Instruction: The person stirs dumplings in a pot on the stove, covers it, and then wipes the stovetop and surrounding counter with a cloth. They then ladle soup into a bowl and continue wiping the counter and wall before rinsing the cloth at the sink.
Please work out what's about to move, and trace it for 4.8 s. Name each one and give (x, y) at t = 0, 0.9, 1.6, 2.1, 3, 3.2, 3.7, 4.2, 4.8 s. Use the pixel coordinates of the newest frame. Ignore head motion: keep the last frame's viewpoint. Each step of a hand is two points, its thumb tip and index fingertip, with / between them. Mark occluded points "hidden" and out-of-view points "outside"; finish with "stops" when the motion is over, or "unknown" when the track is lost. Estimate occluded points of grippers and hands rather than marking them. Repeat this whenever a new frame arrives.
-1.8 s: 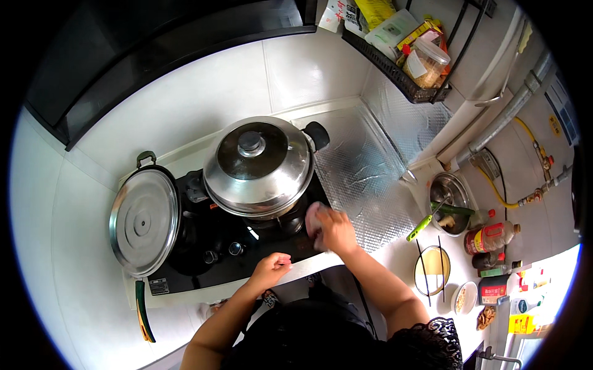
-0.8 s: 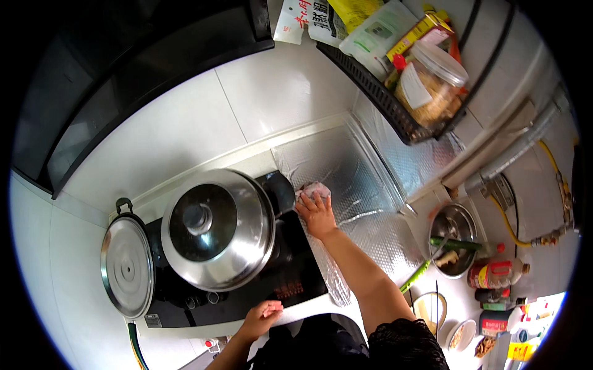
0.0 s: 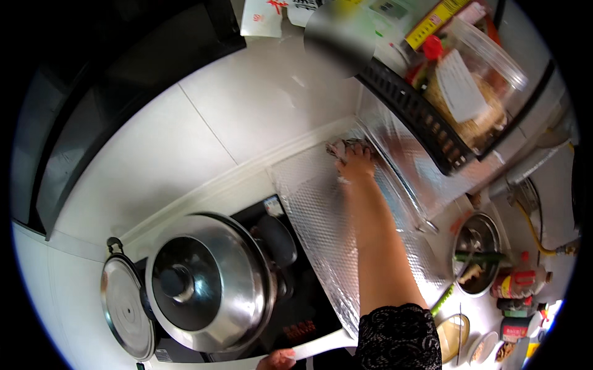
pink cleaning cloth: (348, 151) (339, 260) (380, 241) (344, 300) (248, 350) (228, 346) (198, 341) (199, 270) (199, 276)
left hand: (295, 359)/(294, 350) (333, 322)/(335, 301) (335, 320)/(333, 301) (312, 345)/(313, 331) (236, 360)/(228, 353) (227, 359)/(220, 350) (230, 358)/(222, 352) stops
right hand: (339, 164)/(350, 148) (331, 266)/(333, 252) (377, 251)/(386, 238) (353, 311)/(347, 299) (260, 353)/(243, 346) (245, 355)/(225, 347) (220, 351)/(199, 346) (206, 294)/(196, 276) (207, 298)/(204, 286)

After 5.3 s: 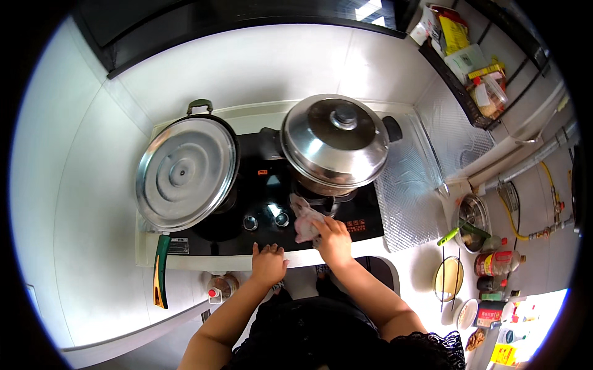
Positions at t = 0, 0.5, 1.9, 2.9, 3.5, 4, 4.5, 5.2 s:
pink cleaning cloth: (306, 220) (345, 221) (328, 240) (339, 229) (328, 229) (364, 173) (367, 207) (389, 238)
left hand: (286, 262)/(280, 251) (308, 260)/(308, 245) (296, 266)/(296, 249) (283, 261)/(278, 247) (281, 262)/(275, 250) (283, 261)/(277, 250) (324, 250)/(325, 238) (322, 249)/(323, 236)
right hand: (323, 234)/(315, 220) (347, 236)/(347, 221) (335, 248)/(327, 235) (339, 238)/(333, 225) (330, 236)/(325, 225) (365, 177)/(364, 168) (365, 217)/(363, 211) (387, 243)/(385, 238)

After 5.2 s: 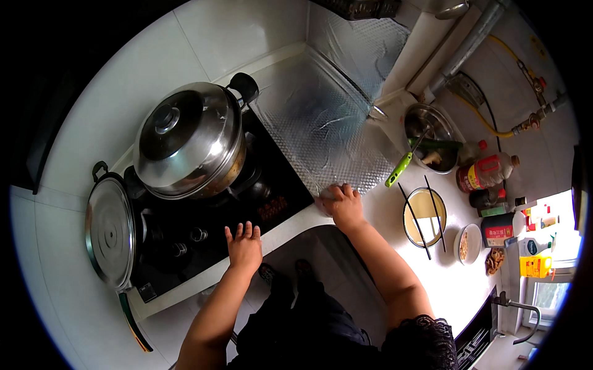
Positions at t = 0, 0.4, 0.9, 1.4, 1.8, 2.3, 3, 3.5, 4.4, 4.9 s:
pink cleaning cloth: (329, 198) (319, 184) (295, 144) (297, 151) (317, 183) (285, 135) (304, 103) (316, 93) (259, 97) (313, 73)
left hand: (259, 242)/(255, 227) (260, 241)/(256, 227) (261, 242)/(255, 229) (263, 243)/(256, 230) (263, 243)/(258, 229) (288, 229)/(283, 211) (287, 219)/(289, 204) stops
right hand: (329, 205)/(324, 200) (320, 185)/(317, 180) (301, 151)/(293, 140) (297, 160)/(291, 149) (319, 186)/(310, 175) (287, 149)/(277, 137) (303, 112)/(301, 103) (313, 98)/(311, 89) (256, 98)/(253, 94) (307, 76)/(306, 69)

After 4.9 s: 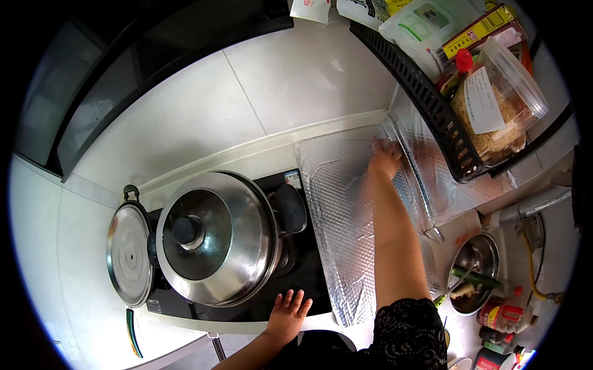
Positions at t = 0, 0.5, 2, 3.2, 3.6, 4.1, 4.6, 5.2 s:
pink cleaning cloth: (384, 150) (349, 197) hidden (343, 292) stops
domed steel and glass pot lid: (213, 238) (213, 238) (211, 245) (126, 206) (263, 329) (341, 311) (361, 314) (370, 285)
left hand: (303, 312)/(309, 300) (301, 311)/(308, 299) (188, 243)/(188, 217) (119, 234)/(124, 216) (235, 340)/(260, 328) (321, 324)/(334, 311) (344, 323)/(351, 311) (355, 290)/(360, 281)
right hand: (377, 152)/(378, 142) (352, 205)/(342, 194) (291, 314)/(293, 304) (344, 343)/(327, 341) (346, 369)/(341, 369) (404, 356)/(401, 357) (426, 294)/(427, 290) (449, 295)/(449, 292)

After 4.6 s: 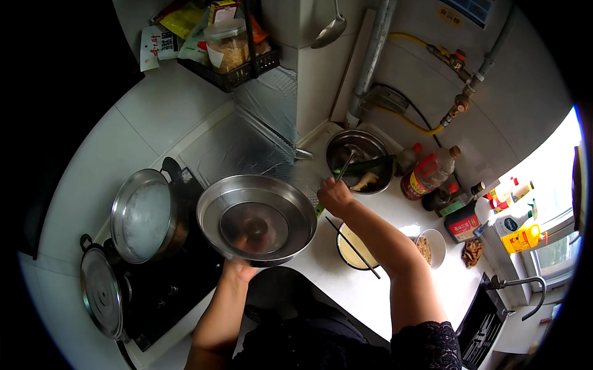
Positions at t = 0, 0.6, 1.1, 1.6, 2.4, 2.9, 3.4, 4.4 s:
domed steel and glass pot lid: (257, 220) (264, 207) (269, 189) (277, 185) stops
steel ladle with green handle: (337, 179) (344, 178) (349, 178) (379, 176) (431, 267) (435, 268) (443, 282) (436, 276)
pair of black chopsticks: (355, 249) (355, 249) (355, 249) (355, 249) (355, 249) (371, 236) (389, 239) (434, 243)
left hand: (248, 232)/(252, 224) (255, 217)/(258, 212) (260, 194)/(263, 194) (255, 218)/(267, 219) (349, 256)/(353, 248) (365, 240)/(363, 242) (384, 241)/(382, 243) (338, 264)/(330, 256)
right hand: (327, 198)/(327, 196) (346, 186)/(345, 185) (345, 192)/(347, 190) (379, 195)/(381, 179) (430, 299)/(441, 289) (432, 301)/(443, 292) (432, 312)/(444, 307) (428, 306)/(438, 300)

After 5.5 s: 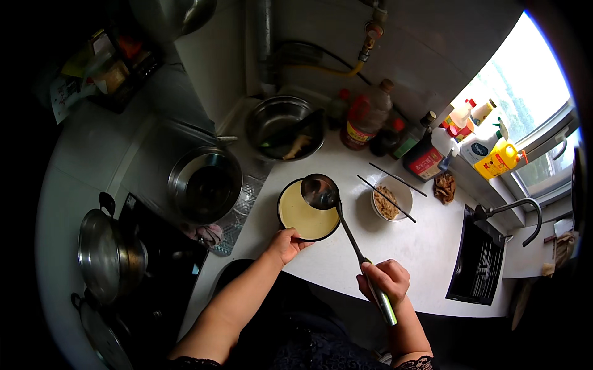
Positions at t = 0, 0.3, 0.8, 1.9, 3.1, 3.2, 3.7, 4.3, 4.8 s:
steel ladle with green handle: (353, 242) (343, 243) (121, 281) (50, 278) (72, 277) (61, 279) (74, 308) (45, 278) (58, 255)
yellow enamel bowl: (309, 210) (277, 211) (101, 269) (78, 291) (74, 296) (74, 295) (76, 292) (75, 293) (73, 304)
left hand: (299, 233)/(306, 226) (269, 243)/(279, 228) (122, 293)/(126, 267) (94, 302)/(95, 287) (89, 307)/(89, 293) (89, 306)/(88, 292) (90, 301)/(91, 289) (90, 303)/(91, 290) (88, 313)/(88, 299)
right hand: (362, 272)/(366, 264) (362, 279)/(365, 272) (179, 342)/(164, 317) (36, 265)/(44, 254) (92, 287)/(79, 285) (85, 291)/(70, 293) (89, 312)/(75, 309) unknown

